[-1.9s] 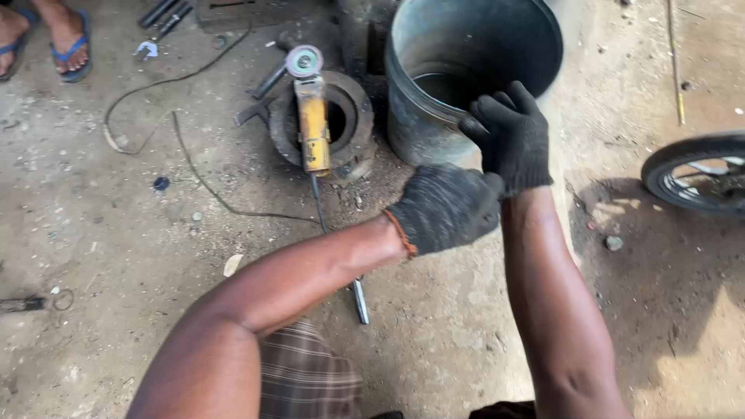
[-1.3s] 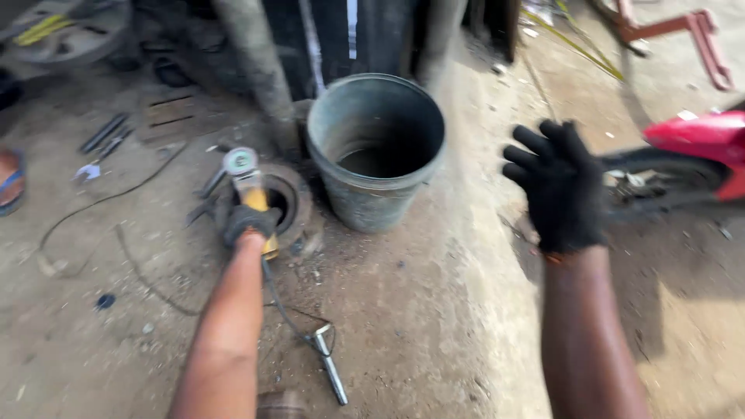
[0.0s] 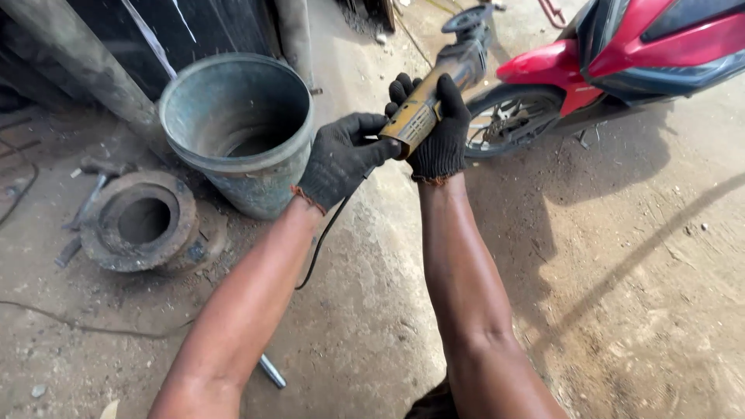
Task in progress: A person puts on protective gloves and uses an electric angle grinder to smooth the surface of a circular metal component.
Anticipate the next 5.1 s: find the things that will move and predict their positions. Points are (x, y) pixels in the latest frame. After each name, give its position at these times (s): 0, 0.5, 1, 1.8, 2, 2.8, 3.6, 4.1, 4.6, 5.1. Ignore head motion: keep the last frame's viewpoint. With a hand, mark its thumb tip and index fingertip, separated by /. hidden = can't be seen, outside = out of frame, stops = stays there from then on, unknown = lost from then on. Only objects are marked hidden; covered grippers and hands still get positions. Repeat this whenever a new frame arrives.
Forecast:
yellow angle grinder: (433, 93) (379, 159) (354, 156) (377, 141) (366, 152) (319, 194) (318, 187) (319, 191) (320, 186) (320, 184)
rusty metal disc with stem: (271, 370) (254, 353) (238, 336) (281, 184) (274, 189) (293, 160) (283, 164) stops
left hand: (398, 147)/(389, 124) (225, 203)/(232, 198) (250, 325)/(226, 348) (241, 190)/(270, 170) (257, 188)/(277, 170) (294, 166)/(285, 155) (259, 147)/(274, 142) (292, 160)/(279, 144) (263, 149)/(271, 143) (263, 150)/(272, 142)
right hand: (445, 80)/(408, 79) (319, 197)/(317, 205) (338, 191)/(341, 197) (376, 132)/(390, 137) (380, 134)/(395, 137) (328, 213)/(350, 203) (320, 211)/(339, 191) (320, 217)/(340, 193) (319, 214)/(340, 190) (321, 215)/(344, 187)

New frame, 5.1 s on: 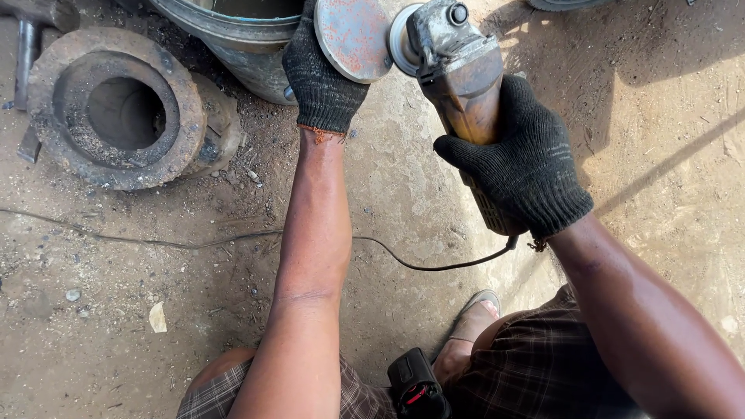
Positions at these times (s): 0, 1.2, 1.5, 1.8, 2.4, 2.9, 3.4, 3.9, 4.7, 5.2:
yellow angle grinder: (468, 107) (467, 115) (465, 113) (463, 111) (462, 110) (458, 112) (463, 123) (467, 121) (458, 126) (458, 116)
left hand: (316, 9)/outside outside (324, 14)/outside (348, 27)/(340, 1) (340, 20)/(340, 4) (337, 15)/outside (318, 4)/(329, 5) outside (359, 28)/outside (330, 7)/outside
right hand: (442, 149)/(479, 100) (439, 155)/(479, 102) (439, 153)/(481, 104) (438, 151)/(479, 101) (435, 149)/(478, 94) (433, 154)/(474, 97) (436, 162)/(478, 108) (437, 164)/(482, 114) (432, 165)/(473, 105) (431, 158)/(477, 104)

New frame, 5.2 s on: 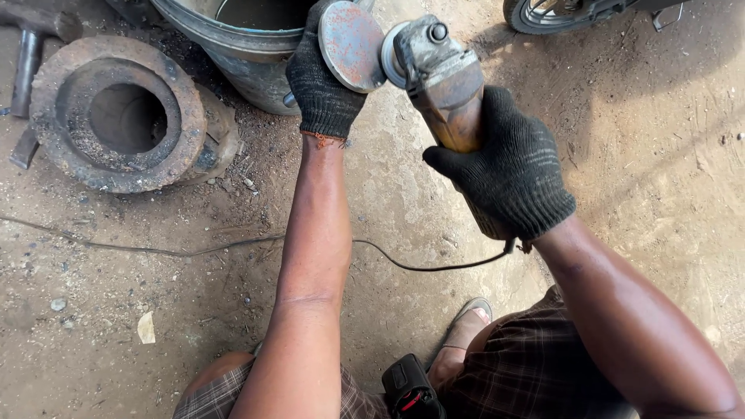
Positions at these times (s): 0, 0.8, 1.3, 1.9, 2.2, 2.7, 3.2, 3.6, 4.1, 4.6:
left hand: (335, 20)/(339, 11) (355, 37)/(350, 1) (371, 45)/outside (375, 46)/outside (369, 43)/(348, 4) (376, 47)/outside (321, 13)/(345, 4) (376, 67)/(357, 18) (313, 28)/(348, 4) (310, 29)/(343, 8)

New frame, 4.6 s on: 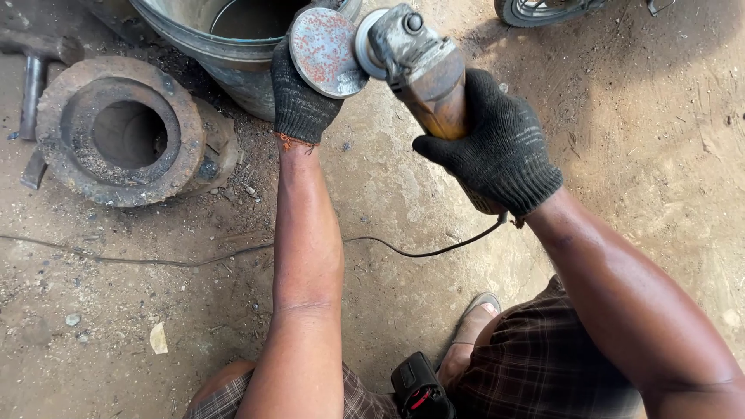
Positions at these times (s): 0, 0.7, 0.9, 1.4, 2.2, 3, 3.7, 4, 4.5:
yellow angle grinder: (439, 107) (446, 107) (444, 103) (455, 104) (459, 110) (440, 120) (438, 110) (434, 108) (437, 102)
left hand: (292, 36)/(324, 13) (287, 37)/(316, 14) (296, 33)/(323, 8) (293, 38)/(327, 17) (357, 44)/(342, 26) (310, 13)/(327, 0) (314, 26)/(331, 3) (332, 40)/(338, 6) (367, 64)/(335, 8)
right hand: (416, 145)/(453, 87) (426, 145)/(459, 78) (425, 145)/(459, 84) (424, 139)/(455, 90) (443, 156)/(478, 101) (422, 162)/(451, 103) (419, 153)/(455, 108) (415, 149)/(449, 102) (416, 142)/(453, 89)

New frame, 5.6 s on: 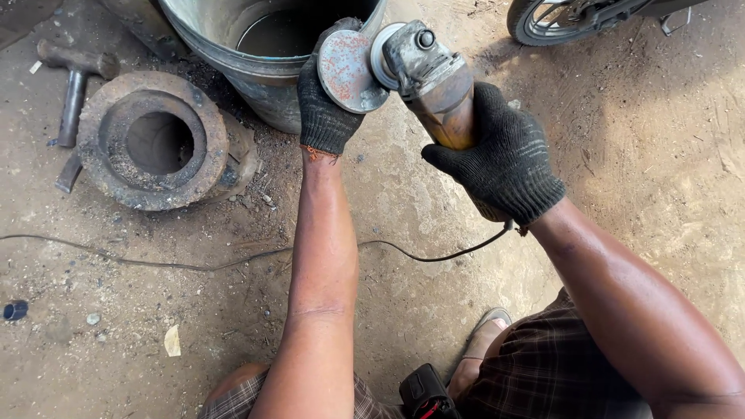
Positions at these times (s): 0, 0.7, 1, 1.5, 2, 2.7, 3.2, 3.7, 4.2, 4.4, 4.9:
left hand: (327, 49)/(349, 24) (341, 54)/(352, 26) (345, 54)/(351, 24) (335, 54)/(351, 29) (323, 47)/(347, 26) (324, 47)/(343, 26) (342, 52)/(351, 26) (334, 45)/(349, 26) (332, 45)/(349, 24) (341, 50)/(353, 26) (345, 51)/(353, 23)

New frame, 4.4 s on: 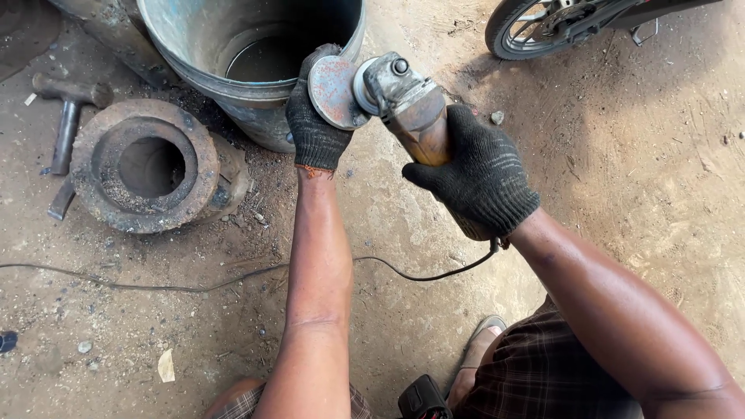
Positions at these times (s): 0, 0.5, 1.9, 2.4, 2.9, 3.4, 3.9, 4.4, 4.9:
left hand: (324, 73)/(334, 50) (327, 73)/(333, 48) (314, 71)/(330, 50) (313, 65)/(329, 49) (329, 78)/(333, 52) (313, 65)/(330, 49) (313, 64)/(329, 51) (314, 58)/(331, 50) (318, 63)/(333, 49)
right hand: (407, 172)/(430, 121) (404, 166)/(430, 125) (403, 158)/(428, 123) (405, 163)/(433, 124) (401, 157)/(440, 128) (402, 168)/(434, 122) (401, 177)/(430, 131) (403, 172)/(433, 128) (400, 169)/(430, 127)

